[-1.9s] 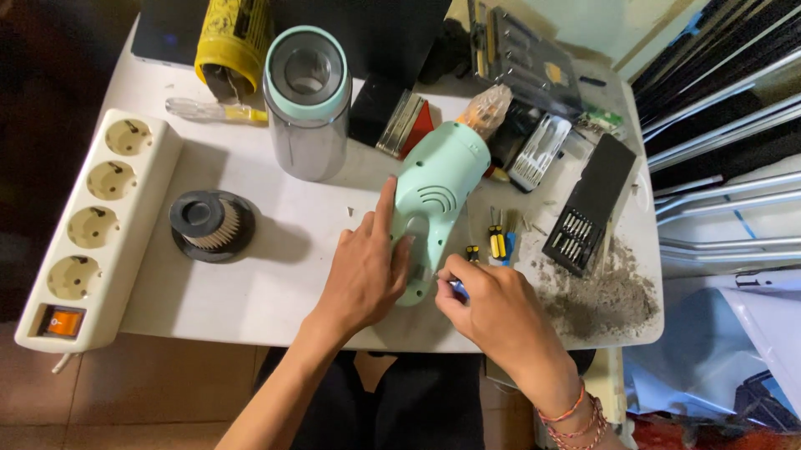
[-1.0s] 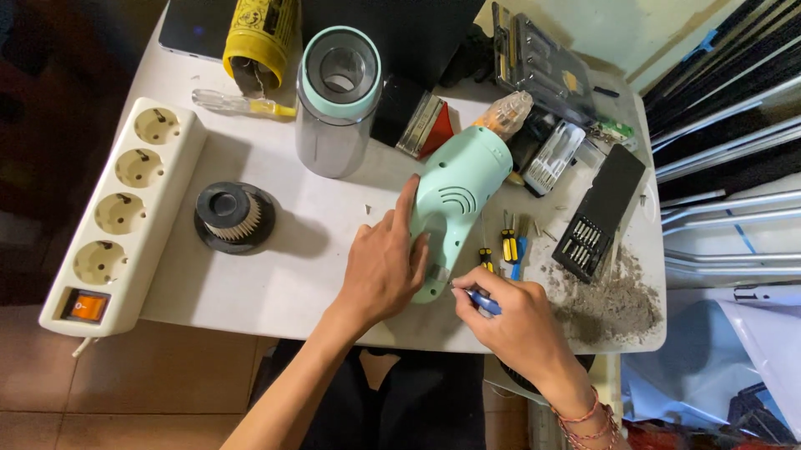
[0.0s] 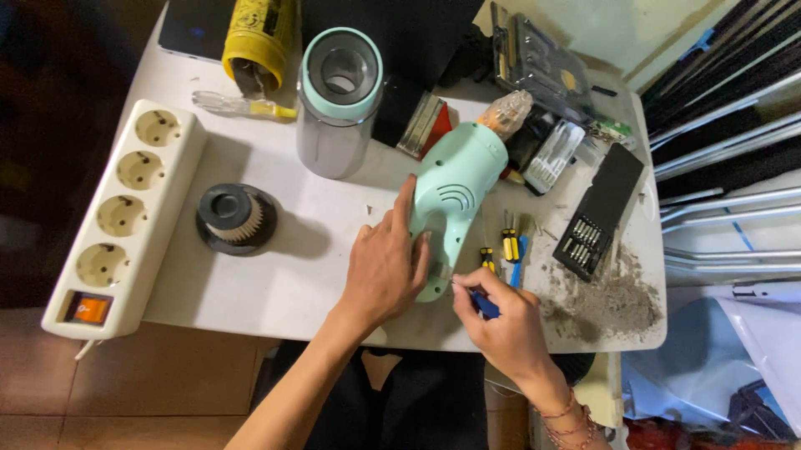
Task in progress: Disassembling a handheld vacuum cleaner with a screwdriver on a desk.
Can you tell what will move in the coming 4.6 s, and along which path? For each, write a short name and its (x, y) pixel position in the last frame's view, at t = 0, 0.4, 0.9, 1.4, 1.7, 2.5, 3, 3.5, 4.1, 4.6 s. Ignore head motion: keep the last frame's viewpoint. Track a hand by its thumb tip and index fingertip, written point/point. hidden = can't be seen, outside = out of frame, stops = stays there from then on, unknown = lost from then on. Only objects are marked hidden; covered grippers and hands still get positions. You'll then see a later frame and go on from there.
blue-handled screwdriver: (482, 302) (485, 309) (488, 293) (488, 289) (495, 295) (462, 280) (486, 283) (506, 288) (481, 286) (467, 288)
right hand: (457, 289)/(463, 283) (458, 297)/(460, 288) (462, 279)/(469, 270) (464, 275)/(462, 284) (497, 269)/(485, 264) (479, 290)/(478, 280) (513, 298)/(507, 287) (539, 308)/(528, 293) (517, 314)/(506, 294) (481, 291)/(476, 283)

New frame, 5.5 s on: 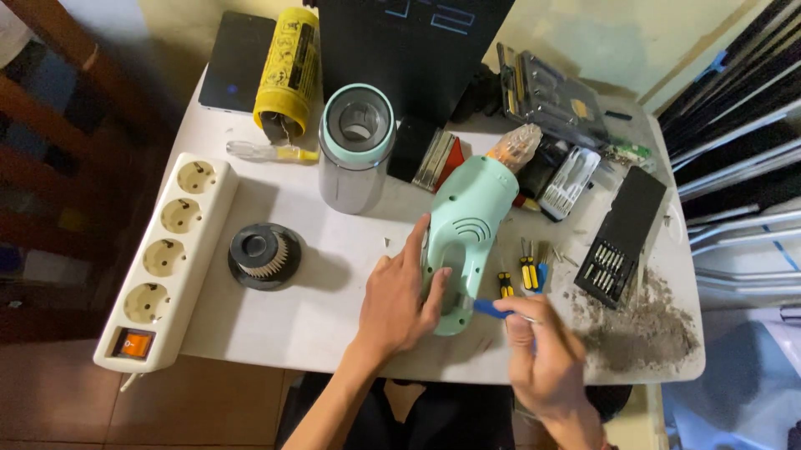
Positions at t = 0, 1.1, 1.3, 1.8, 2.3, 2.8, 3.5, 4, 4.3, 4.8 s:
blue-handled screwdriver: (493, 310) (480, 318) (501, 318) (480, 310) (491, 310) (533, 332) (518, 337) (493, 324) stops
left hand: (443, 272)/(419, 214) (440, 276)/(417, 220) (439, 275)/(417, 219) (442, 270)/(420, 213) (442, 270)/(419, 213) (445, 276)/(422, 214) (439, 272)/(424, 212) (434, 272)/(423, 215) (440, 283)/(427, 217) (436, 283)/(432, 224)
right hand: (514, 314)/(508, 304) (484, 318)/(481, 310) (529, 331)/(517, 315) (494, 316)/(488, 304) (515, 308)/(504, 301) (568, 303)/(545, 309) (492, 322)/(491, 303) (473, 319)/(478, 299) (474, 317)/(473, 303) (474, 316)/(473, 303)

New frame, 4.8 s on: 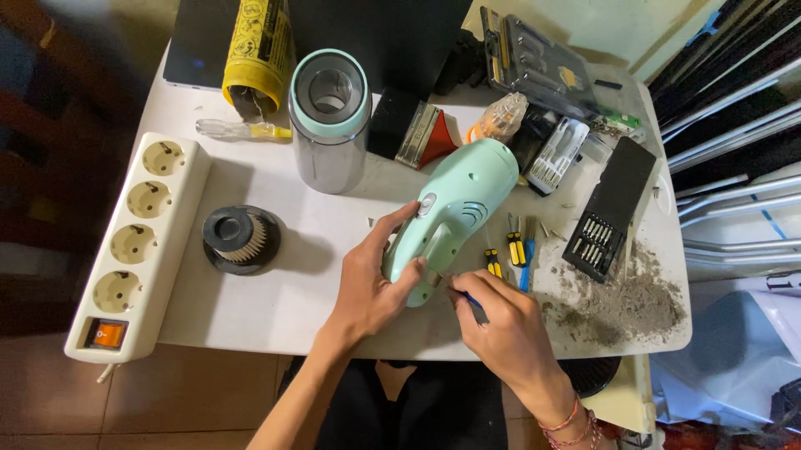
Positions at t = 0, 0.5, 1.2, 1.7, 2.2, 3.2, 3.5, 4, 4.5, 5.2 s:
blue-handled screwdriver: (476, 307) (473, 305) (500, 314) (479, 316) (459, 305) (443, 302) (469, 308) (473, 302) (463, 299) (471, 295)
right hand: (458, 297)/(456, 284) (457, 294)/(454, 279) (476, 301)/(479, 290) (458, 308)/(461, 292) (442, 304)/(438, 288) (431, 305)/(436, 294) (451, 305)/(452, 292) (446, 294)/(458, 270) (443, 290)/(456, 260) (453, 283)/(465, 255)

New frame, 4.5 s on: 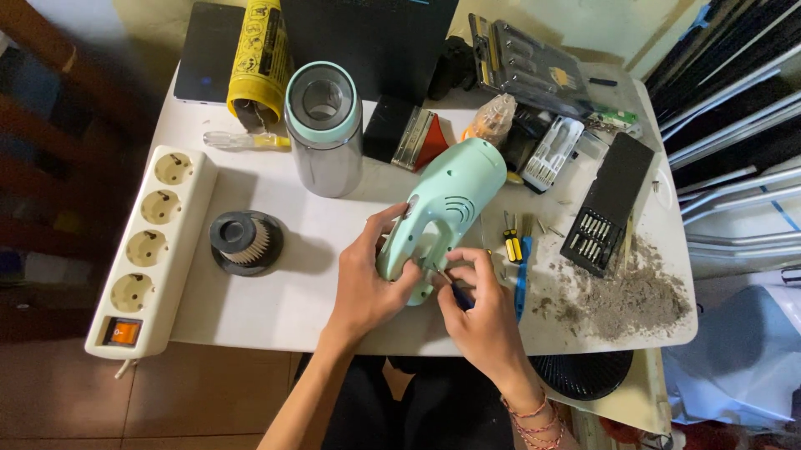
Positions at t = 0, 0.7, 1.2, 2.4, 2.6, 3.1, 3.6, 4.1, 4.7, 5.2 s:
blue-handled screwdriver: (459, 294) (467, 289) (489, 299) (480, 299) (459, 291) (452, 291) (475, 295) (464, 283) (473, 272) (460, 272)
left hand: (409, 261)/(403, 204) (408, 262)/(401, 205) (407, 263)/(399, 206) (406, 260)/(397, 204) (405, 259)/(396, 202) (406, 262)/(399, 205) (406, 258)/(397, 204) (406, 263)/(396, 205) (406, 266)/(399, 205) (416, 276)/(428, 220)
right hand: (440, 286)/(452, 256) (450, 278)/(460, 251) (502, 272)/(500, 255) (506, 317)/(515, 305) (480, 302)/(482, 292) (471, 296)/(469, 288) (504, 314)/(511, 305) (487, 294)/(493, 284) (490, 292)/(504, 286) (457, 309)/(467, 288)

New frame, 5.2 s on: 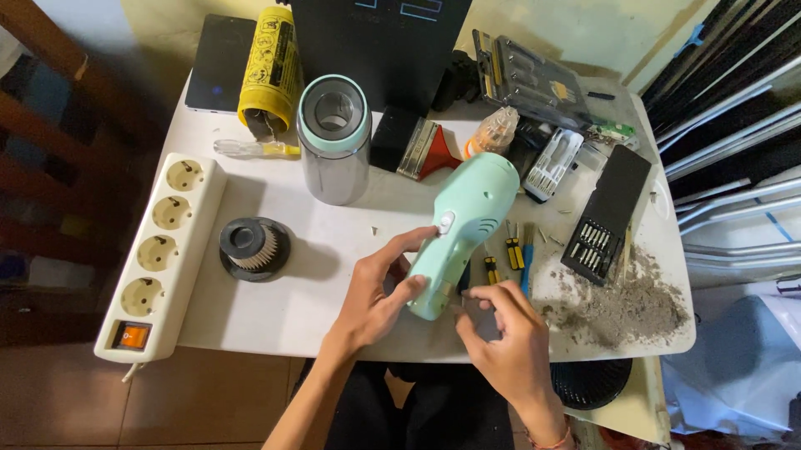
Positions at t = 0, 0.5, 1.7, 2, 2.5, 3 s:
mint green handheld vacuum body: (464, 222) (474, 225) (453, 230) (448, 233) (446, 232) (441, 230)
blue-handled screwdriver: (464, 279) hidden (480, 269) stops
left hand: (422, 283)/(433, 229) (440, 294)/(435, 234) (454, 282)/(457, 268) (450, 283)/(456, 271) (448, 281)/(454, 267) (444, 274)/(449, 265)
right hand: (462, 314)/(471, 294) (454, 282)/(450, 269) (455, 306)/(452, 280) (455, 309)/(452, 299) stops

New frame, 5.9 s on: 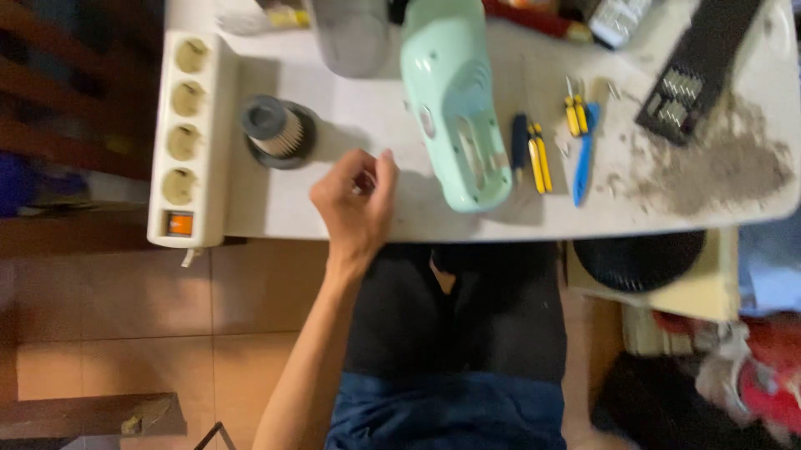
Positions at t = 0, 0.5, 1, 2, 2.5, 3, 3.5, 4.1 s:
mint green handheld vacuum body: (453, 100) (453, 100) (470, 117) (562, 123) (548, 135) (527, 138) (551, 165) (539, 162)
left hand: (386, 152)/(377, 180) (409, 174)/(403, 177) (455, 174)/(454, 149) (503, 219)/(506, 168) (496, 231)/(499, 179) (487, 235)/(494, 186) (489, 254)/(496, 208) (577, 207)/(568, 50)

